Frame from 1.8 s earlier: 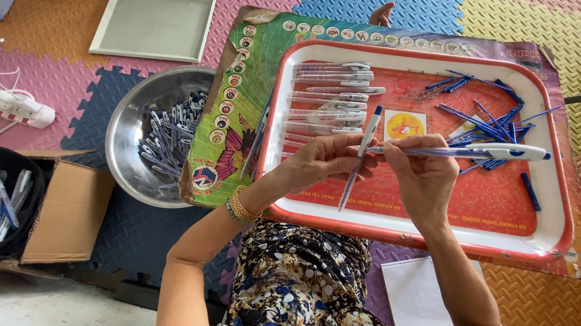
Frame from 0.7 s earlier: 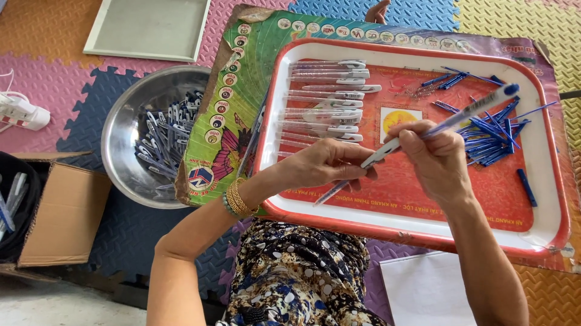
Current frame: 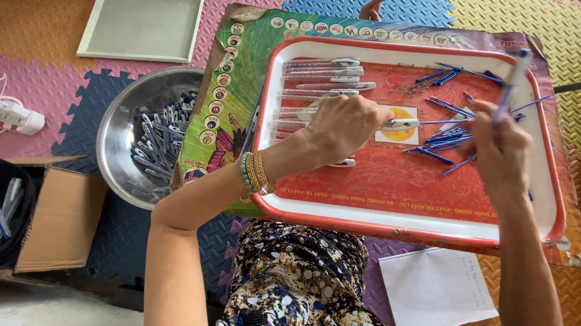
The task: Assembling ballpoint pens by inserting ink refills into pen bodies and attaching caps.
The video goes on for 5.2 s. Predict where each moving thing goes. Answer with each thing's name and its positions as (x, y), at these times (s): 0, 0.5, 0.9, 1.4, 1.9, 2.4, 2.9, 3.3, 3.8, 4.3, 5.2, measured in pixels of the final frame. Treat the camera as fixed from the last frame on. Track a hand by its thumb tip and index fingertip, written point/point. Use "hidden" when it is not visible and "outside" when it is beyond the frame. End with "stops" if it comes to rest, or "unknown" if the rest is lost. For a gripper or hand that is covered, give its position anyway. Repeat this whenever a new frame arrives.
blue and white ballpoint pen: (507, 95) (467, 92) (512, 78) (548, 102) (526, 120) (465, 120) (385, 94) (439, 127) (433, 153) (430, 158) (443, 108)
clear pen with white clip: (372, 127) (328, 87) (347, 95) (316, 140) (316, 140) (316, 140) hidden hidden hidden hidden hidden
clear pen with white clip: (249, 136) (249, 136) (249, 136) (249, 136) (229, 135) (214, 116) (312, 135) (326, 150) (332, 153) (336, 152) (356, 165)
thin blue ink refill: (445, 122) (420, 109) (437, 100) (418, 83) stops
left hand: (379, 121)/(378, 121) (345, 99)/(338, 111) (369, 107)/(355, 105) (264, 98)/(270, 87) (240, 135)/(242, 126) (219, 116)/(222, 119) (298, 158)/(304, 159) (336, 160)/(346, 137) (342, 163)/(352, 134) (348, 162)/(353, 133) (362, 173)/(377, 156)
right hand: (479, 117)/(472, 106) (460, 103)/(465, 113) (485, 97)/(478, 102) (531, 99)/(510, 100) (516, 111)/(481, 126) (431, 127)/(411, 134) (356, 108)/(342, 111) (385, 130)/(376, 128) (360, 146)/(376, 141) (356, 144)/(373, 143) (406, 114)/(396, 125)

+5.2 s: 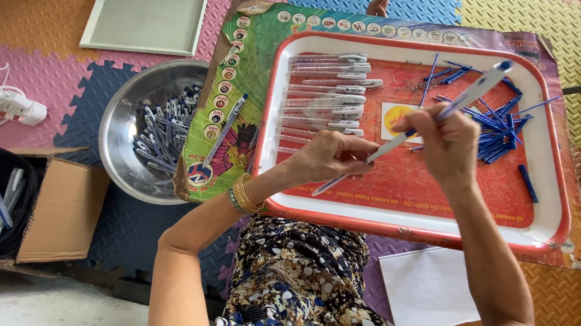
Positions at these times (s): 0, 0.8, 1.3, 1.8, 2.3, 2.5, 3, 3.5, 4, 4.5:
blue and white ballpoint pen: (454, 107) (537, 97) (533, 85) (480, 75) (494, 57) (520, 58) (517, 116) (452, 136) (436, 139) (437, 144)
clear pen with white clip: (365, 163) (361, 137) (346, 98) (365, 78) (320, 134) (325, 134) (322, 139) stops
clear pen with white clip: (225, 129) (225, 129) (225, 129) (225, 129) (225, 129) (225, 129) (225, 130) (303, 138) (344, 152) (344, 152)
thin blue ink refill: hidden (428, 129) (452, 96) (415, 92) stops
left hand: (369, 172)/(384, 154) (365, 133)/(373, 130) (374, 105)/(363, 104) (379, 92)/(375, 95) (328, 140)/(333, 142) (325, 138)/(334, 128) (233, 127)/(233, 104) (306, 136)/(317, 116) (342, 153)/(361, 132) (345, 153)/(365, 129)
right hand: (415, 112)/(405, 123) (523, 103)/(516, 105) (496, 85)/(486, 96) (470, 87)/(472, 96) (473, 79)/(476, 63) (488, 78)/(476, 73) (495, 109)/(474, 116) (393, 139)/(403, 132) (378, 136)/(390, 133) (378, 140)/(390, 138)

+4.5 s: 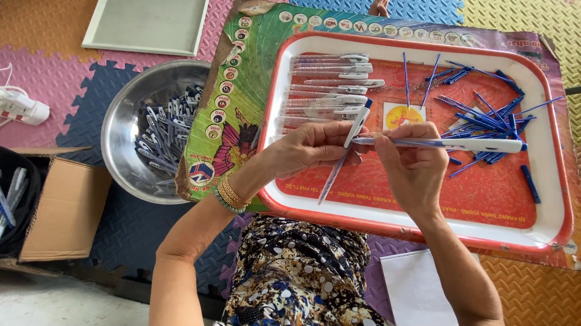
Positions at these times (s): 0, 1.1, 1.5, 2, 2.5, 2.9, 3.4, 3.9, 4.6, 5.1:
blue and white ballpoint pen: (439, 143) (446, 97) (545, 93) (515, 106) (499, 110) (491, 113) (497, 116) (483, 121) (480, 122) (478, 123)
clear pen with white clip: (346, 151) (363, 167) (358, 144) (402, 81) (381, 36) (320, 155) (319, 180) stops
bunch of blue and white pens: hidden hidden hidden hidden hidden hidden hidden hidden (120, 138) (242, 142)
left hand: (346, 152)/(366, 128) (361, 172)/(383, 150) (367, 142)/(371, 146) (409, 93)/(407, 92) (418, 55)/(411, 69) (331, 163)/(336, 152) (178, 133)/(158, 124) (171, 151)/(167, 170) (143, 153)/(151, 153) (221, 124)/(228, 103)
right hand: (380, 139)/(392, 138) (402, 114)/(400, 124) (519, 111)/(515, 116) (495, 119)/(495, 120) (483, 123)/(486, 126) (477, 125)/(481, 135) (479, 126)/(485, 135) (472, 131)/(484, 148) (469, 133)/(477, 146) (468, 134)/(478, 148)

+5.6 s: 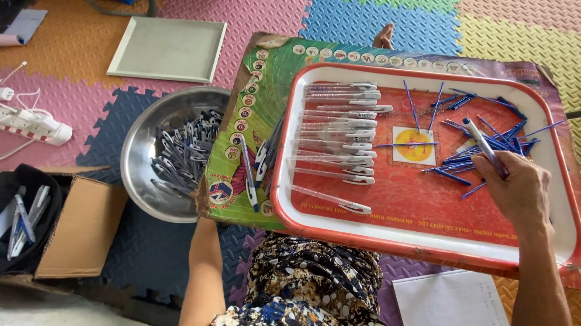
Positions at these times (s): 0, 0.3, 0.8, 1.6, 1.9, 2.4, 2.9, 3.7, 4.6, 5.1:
blue and white ballpoint pen: (485, 148) (481, 147) (479, 148) (482, 159) (482, 161) (471, 138) (378, 156) (456, 171) (472, 194) (548, 95)
bunch of blue and white pens: hidden hidden hidden (161, 107) (251, 121) (269, 121) stops
clear pen with white clip: hidden hidden hidden hidden hidden (252, 114) (350, 144) (362, 168) (365, 170) (361, 180)
left hand: (202, 158)/(188, 164) (206, 166)/(195, 169) (197, 181)/(196, 183) (175, 133)/(172, 124) (246, 130)/(244, 121) (248, 122)/(240, 112) (362, 162)/(366, 145) (369, 178)/(377, 152) (372, 178)/(377, 155) (370, 183)/(384, 163)
right hand: (478, 157)/(491, 174) (475, 157)/(484, 162) (474, 159)/(482, 158) (470, 169)/(481, 179) (469, 172)/(481, 182) (451, 150)/(444, 151) (368, 176)/(361, 189) (386, 165)/(399, 160) (403, 165)/(400, 169) (504, 105)/(489, 121)

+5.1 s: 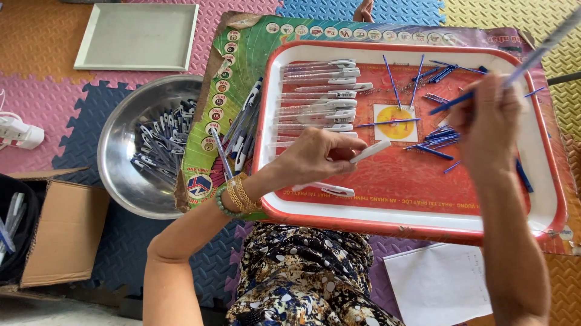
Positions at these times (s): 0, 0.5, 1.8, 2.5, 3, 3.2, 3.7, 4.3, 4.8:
blue and white ballpoint pen: (527, 63) (497, 100) (406, 101) (443, 101) (406, 74) (405, 77) (402, 84) (401, 89) (465, 69)
clear pen with white clip: (343, 166) (383, 97) hidden hidden hidden hidden hidden hidden hidden
thin blue ink refill: (391, 81) (391, 81) (391, 81) (391, 81) (391, 81) (396, 79) (415, 77) (413, 82) hidden
left hand: (352, 168)/(365, 146) (394, 107)/(390, 110) (368, 109)/(366, 106) (369, 107)/(362, 102) (380, 103)/(371, 109) (380, 97)/(383, 102) (403, 107)/(404, 107) (412, 112)/(412, 114) (251, 105)/(245, 89)
right hand: (482, 77)/(468, 95) (483, 109)/(486, 114) (409, 116)/(420, 114) (442, 114)/(451, 109) (402, 91)/(413, 82) (411, 93)/(413, 85) (414, 97)/(424, 107) (421, 107)/(422, 108) (454, 100)/(461, 101)

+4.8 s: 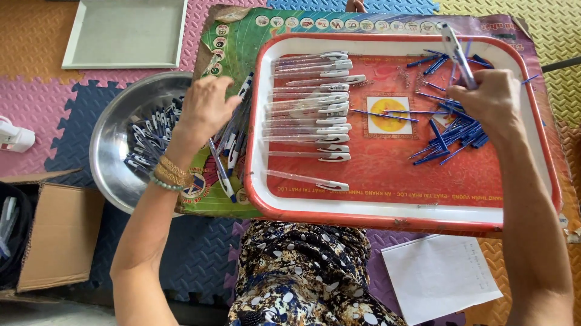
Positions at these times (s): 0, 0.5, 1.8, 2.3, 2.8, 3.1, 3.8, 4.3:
blue and white ballpoint pen: (459, 59) (511, 74) (420, 120) (386, 150) (430, 78) (514, 32) (543, 58) (549, 69)
clear pen with white clip: hidden (221, 103) (332, 129) (330, 129) (330, 126) (309, 140) (288, 103) (300, 121)
blue ink refill with plunger: hidden hidden hidden hidden hidden (412, 83) (444, 105) (449, 102)
left hand: (242, 102)/(235, 85) (229, 106)/(229, 101) (346, 138)/(346, 114) (340, 131)/(340, 111) (341, 132)/(350, 110) (318, 140)/(330, 124) (301, 108)/(301, 110) (381, 123)/(372, 122)
right hand: (449, 91)/(456, 92) (480, 72)/(446, 101) (351, 117)/(361, 112) (338, 129)/(342, 130) (370, 90)/(363, 92) (475, 43)/(467, 58) (511, 66)/(492, 82) (511, 74)/(495, 84)

